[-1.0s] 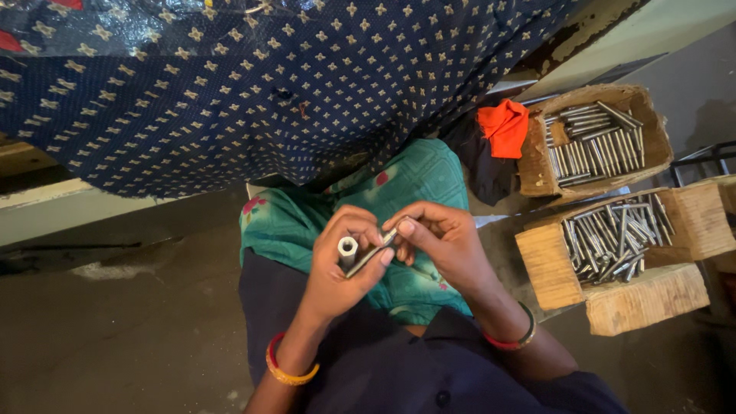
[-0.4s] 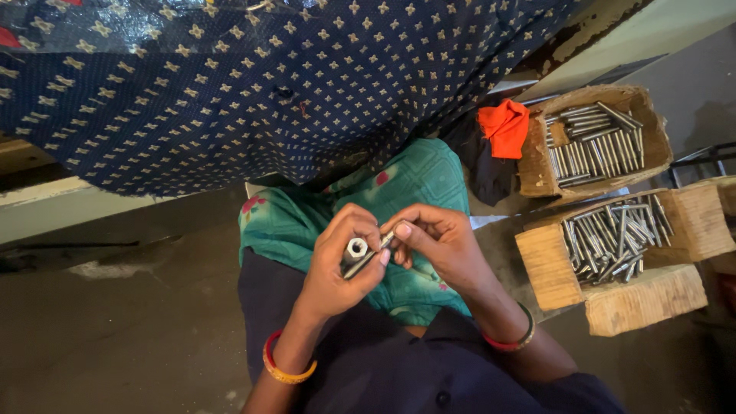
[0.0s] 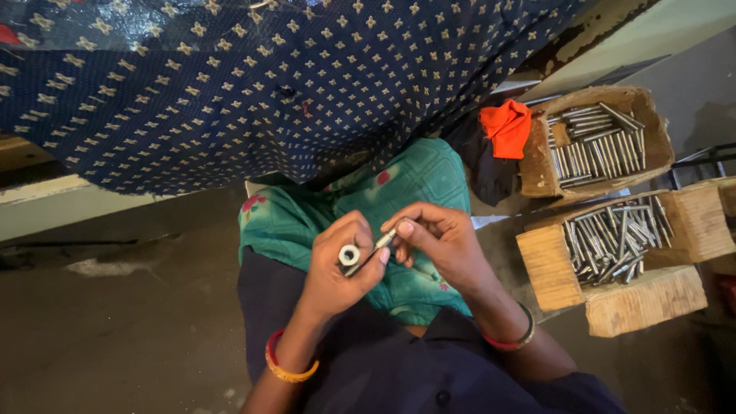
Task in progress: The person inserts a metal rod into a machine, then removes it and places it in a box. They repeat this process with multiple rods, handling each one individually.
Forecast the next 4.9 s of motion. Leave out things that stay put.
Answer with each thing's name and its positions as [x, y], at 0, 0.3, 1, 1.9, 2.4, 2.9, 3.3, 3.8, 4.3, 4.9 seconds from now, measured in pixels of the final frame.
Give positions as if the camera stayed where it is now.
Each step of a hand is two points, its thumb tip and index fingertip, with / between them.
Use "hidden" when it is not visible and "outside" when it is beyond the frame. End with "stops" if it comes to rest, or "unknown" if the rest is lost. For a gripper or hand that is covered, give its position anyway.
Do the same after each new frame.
hexagonal metal socket tool: [348, 258] [347, 251] [353, 247] [339, 227] [346, 232] [348, 231] [346, 230] [262, 227] [184, 257] [236, 228]
slim steel rod: [370, 253] [374, 251] [381, 241] [394, 228] [401, 232] [407, 230] [415, 223] [591, 182] hidden hidden
left hand: [388, 255]/[364, 257] [388, 254]/[374, 240] [395, 243]/[383, 229] [370, 232]/[375, 228] [376, 244]/[377, 233] [378, 239]/[382, 234] [375, 233]/[381, 231] [296, 223]/[299, 217] [210, 247]/[206, 240] [256, 231]/[260, 230]
right hand: [402, 224]/[388, 228] [407, 222]/[394, 224] [410, 213]/[406, 216] [408, 223]/[398, 214] [416, 234]/[406, 222] [425, 228]/[413, 221] [439, 215]/[425, 207] [631, 164]/[615, 163] [618, 216]/[621, 217] [609, 196]/[616, 192]

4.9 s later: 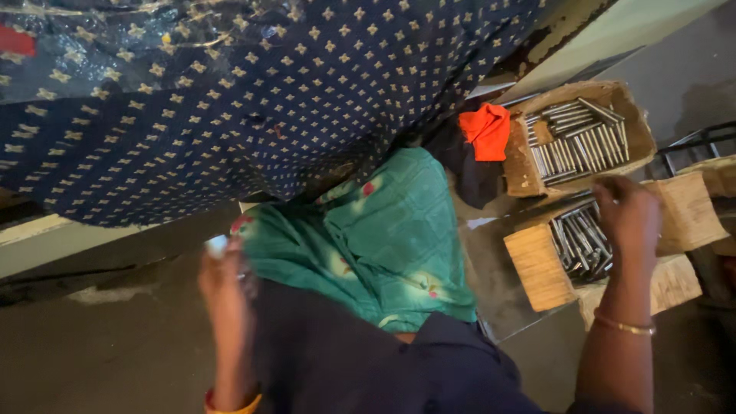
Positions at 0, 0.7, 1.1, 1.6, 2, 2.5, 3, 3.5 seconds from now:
hexagonal metal socket tool: [219, 247] [487, 220] [486, 219] [484, 217] [482, 216] hidden hidden hidden
shiny steel rod: hidden hidden hidden hidden hidden [435, 149] [441, 164] [468, 169]
left hand: [239, 248]/[244, 248] [477, 224]/[477, 220] [479, 215]/[479, 206] [497, 212]/[500, 203] [328, 213]/[333, 204] [220, 259]/[226, 249] [197, 260]/[203, 251] [228, 226]/[233, 218]
right hand: [596, 190]/[602, 185] [545, 126]/[566, 109] [554, 131]/[570, 118] [571, 132]/[582, 118] [593, 116]/[602, 111] [463, 141]/[445, 125] [461, 157]/[438, 139] [461, 180]/[468, 155]

